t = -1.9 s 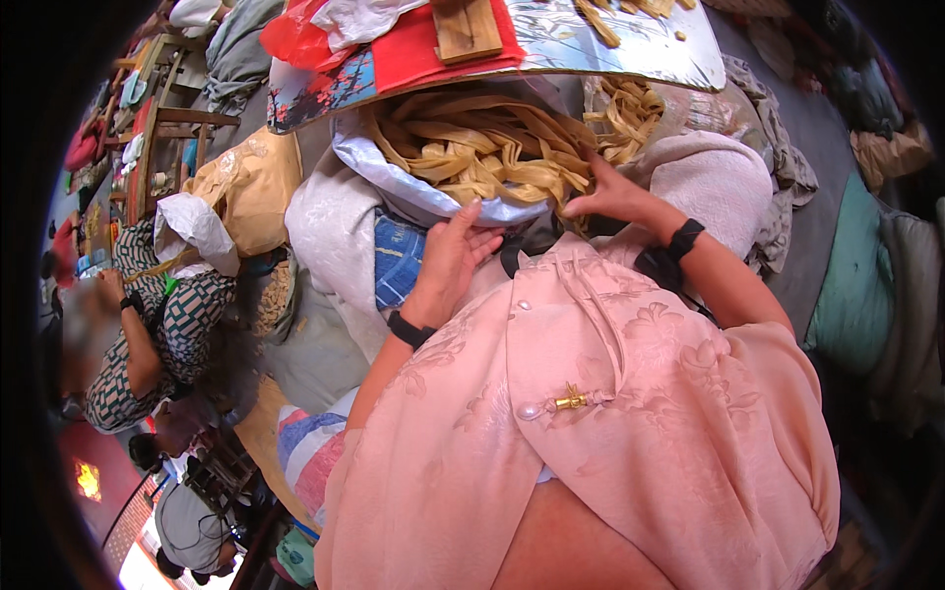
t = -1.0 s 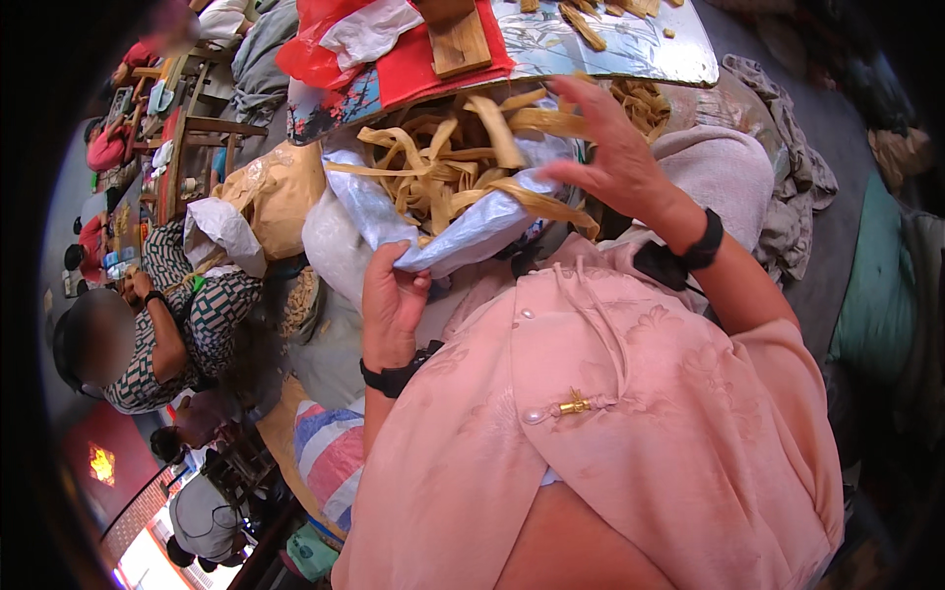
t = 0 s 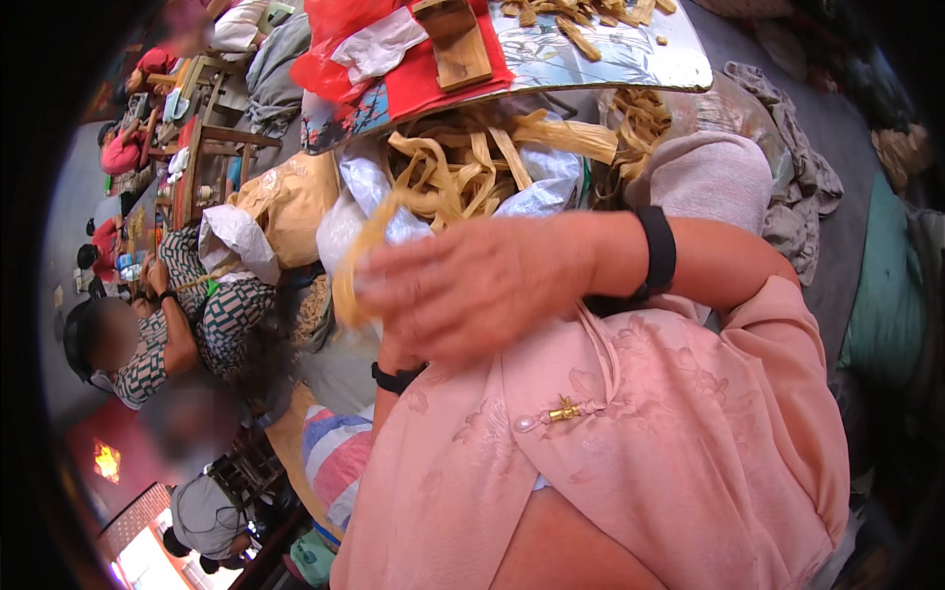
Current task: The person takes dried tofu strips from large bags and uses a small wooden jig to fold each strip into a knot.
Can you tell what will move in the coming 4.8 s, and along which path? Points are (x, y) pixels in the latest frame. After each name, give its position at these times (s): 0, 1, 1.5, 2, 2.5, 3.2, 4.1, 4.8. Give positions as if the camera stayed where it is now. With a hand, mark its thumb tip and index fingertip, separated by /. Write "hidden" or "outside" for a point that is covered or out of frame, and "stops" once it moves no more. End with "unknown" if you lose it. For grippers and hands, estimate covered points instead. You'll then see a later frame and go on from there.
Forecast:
pale blue woven sack: (461, 199) (454, 143) stops
clear plastic bag of tofu strips: (697, 112) (697, 112) (697, 112) (714, 125) (728, 86) (719, 120) (713, 109) (712, 114)
pale pink towel: (709, 180) (709, 180) (709, 180) (709, 180) (726, 127) (703, 164) stops
left hand: (418, 244)/(429, 243) (495, 267)/(498, 181) (478, 173)/(487, 150) (645, 140)/(648, 137) (656, 137)/(657, 148) (663, 129)/(645, 123) (640, 116)/(628, 118) (654, 107)/(657, 103)
right hand: (451, 333)/(434, 327) (559, 184)/(562, 165) (736, 118)/(729, 115) (658, 142)/(662, 142) (791, 101)/(779, 94) (784, 199)/(782, 203) (634, 93)/(630, 84) (702, 143)/(692, 134)

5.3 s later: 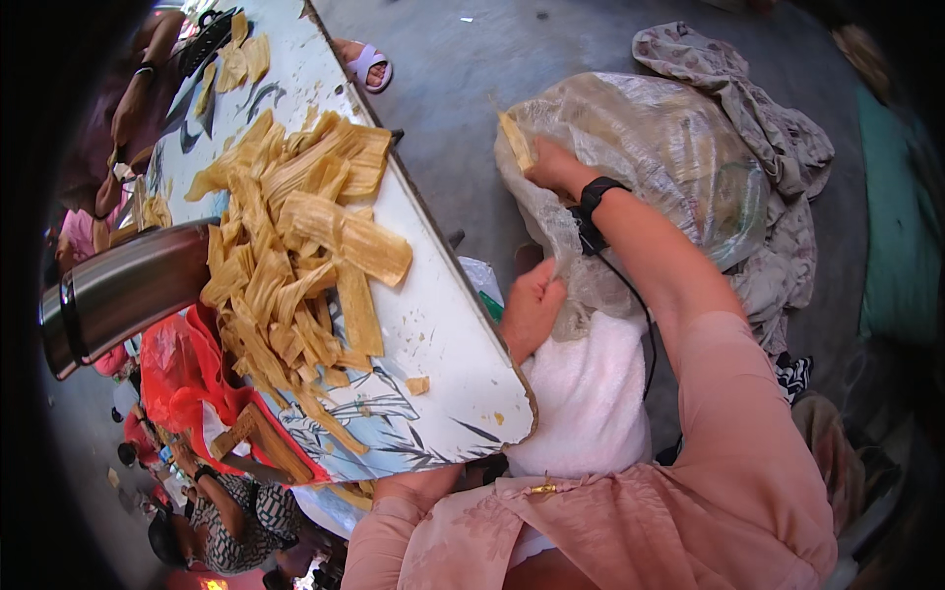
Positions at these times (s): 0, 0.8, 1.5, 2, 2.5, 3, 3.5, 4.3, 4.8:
clear plastic bag of tofu strips: (638, 180) (648, 180) (500, 157) hidden hidden hidden hidden hidden hidden
grey floral cloth: (775, 162) (775, 162) (682, 181) (676, 195) (651, 196) (659, 175) (651, 180) (640, 171) (712, 192)
left hand: (561, 284)/(575, 261) (578, 265)/(575, 229) (535, 258)/(539, 248) (439, 257)/(405, 248) (527, 293)/(515, 265) (541, 279)/(519, 245) (559, 290)/(549, 269) (566, 306)/(566, 296) (556, 289)/(557, 273)
right hand: (528, 160)/(531, 144) (770, 282)/(775, 284) (554, 287)/(531, 278) (609, 188)/(615, 141) (595, 297)/(593, 284) (442, 130)/(443, 86) (435, 206)/(444, 198) (533, 187)/(520, 164) (616, 290)/(610, 277)

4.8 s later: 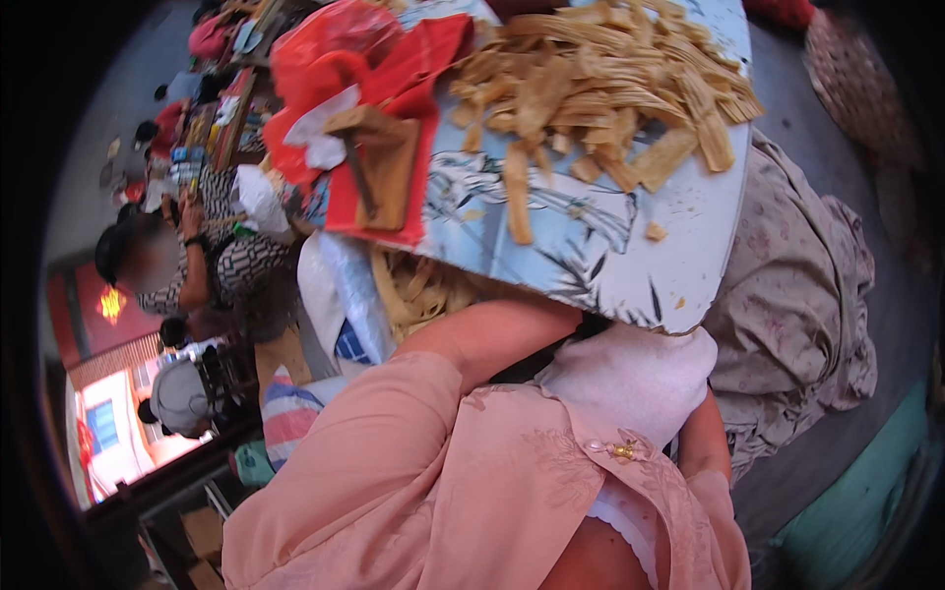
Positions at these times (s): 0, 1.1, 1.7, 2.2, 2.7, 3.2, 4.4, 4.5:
pale blue woven sack: (376, 302) (387, 324) (353, 339) (364, 325) (387, 357) (390, 333) (381, 343) (380, 344)
left hand: (663, 286)/(669, 278) (398, 358)/(386, 336) (359, 349)/(347, 341) (360, 344)/(341, 334) (361, 361)/(345, 359) (359, 359)/(342, 356) (361, 368)/(350, 366) (361, 366)/(348, 365)
right hand: (672, 332)/(676, 320) (498, 345)/(469, 317) (421, 374)/(403, 361) (475, 336)/(455, 325) (499, 407)/(501, 403) (467, 285)/(499, 271) (437, 277)/(471, 272) (443, 277)/(472, 272)

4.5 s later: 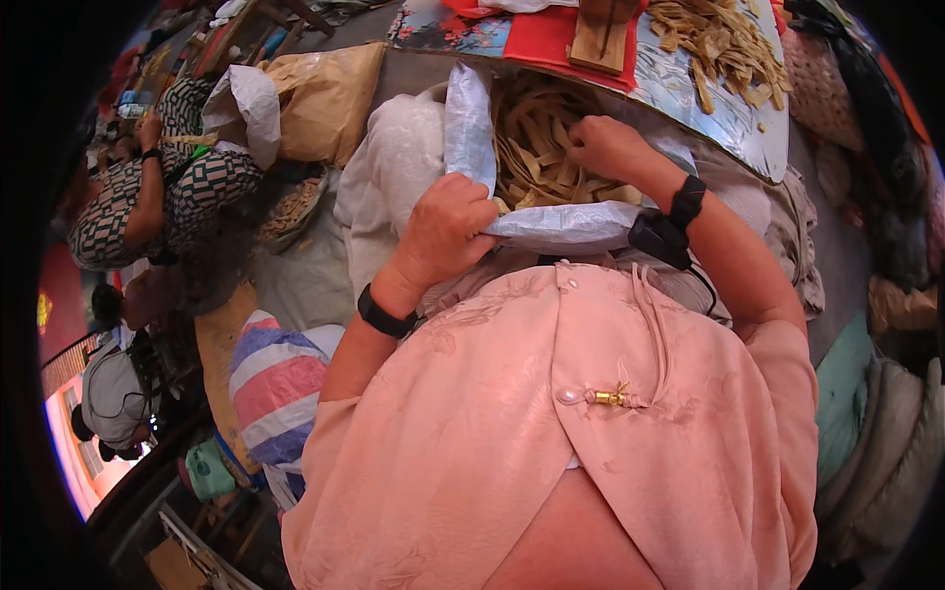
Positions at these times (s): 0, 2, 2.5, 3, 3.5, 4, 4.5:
pale blue woven sack: (549, 184) (566, 195) stops
long dried tofu strip: hidden (661, 13) (799, 130) (679, 102) (567, 100) (586, 122) (593, 106)
left hand: (488, 229)/(479, 222) outside (682, 151)/(666, 160) unknown
right hand: (570, 148)/(592, 149) (601, 68)/(590, 77) unknown

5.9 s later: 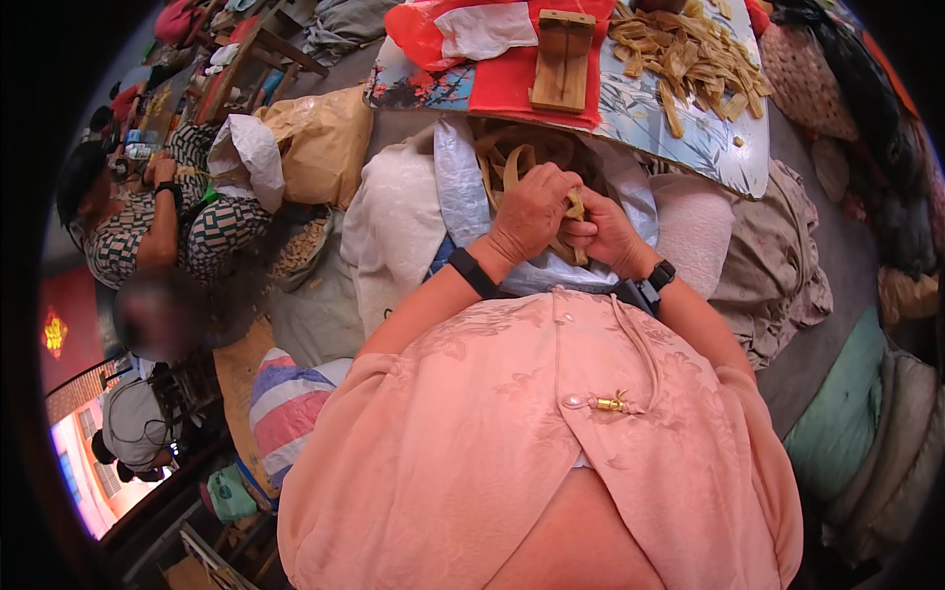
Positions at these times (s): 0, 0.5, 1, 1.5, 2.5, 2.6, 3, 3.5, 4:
long dried tofu strip: (573, 209) (557, 144) (555, 136) (562, 119) (560, 117) (561, 122) (556, 166) (558, 84) (590, 83)
left hand: (562, 193)/(571, 177) (546, 130)/(556, 116) (543, 124)/(550, 115) (546, 120)/(546, 111) (519, 96)/(518, 92) (547, 121)/(544, 92) (525, 158)/(529, 149) (534, 78)/(540, 82) (523, 90)/(538, 94)
right hand: (570, 185)/(566, 188) (568, 127)/(557, 144) (577, 132)/(558, 138) (582, 123)/(559, 115) (600, 128)/(595, 139) (592, 131)/(586, 141) (571, 175)/(574, 184) (579, 84)/(582, 103) (586, 92)/(585, 104)

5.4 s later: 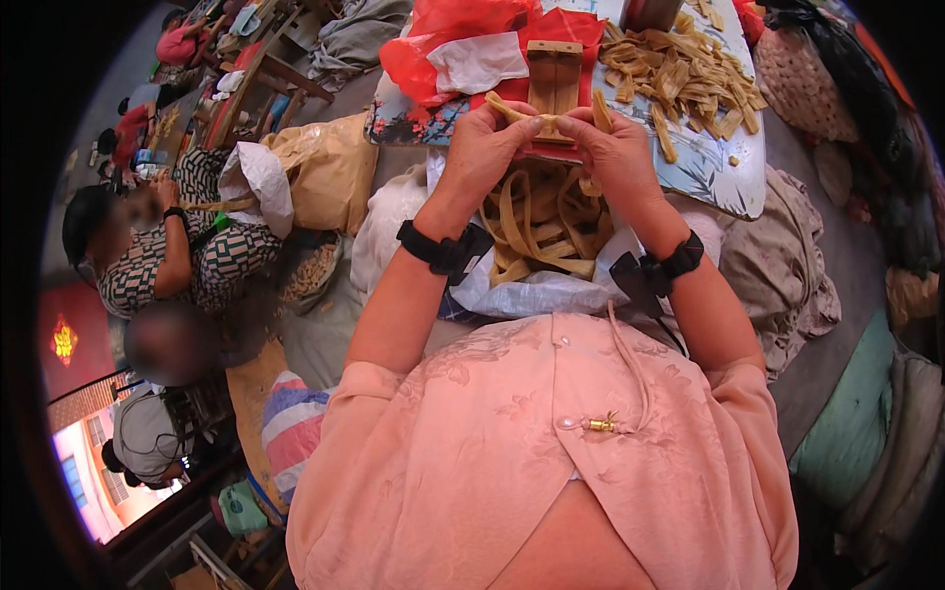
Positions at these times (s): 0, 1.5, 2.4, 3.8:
long dried tofu strip: (552, 122) (540, 175) (532, 164) (546, 114)
left hand: (538, 117)/(538, 114) (550, 193)/(557, 196) (523, 143)/(534, 138) (532, 117)/(540, 116)
right hand: (566, 119)/(563, 124) (538, 162)/(535, 166) (552, 158)/(533, 166) (569, 117)/(569, 130)

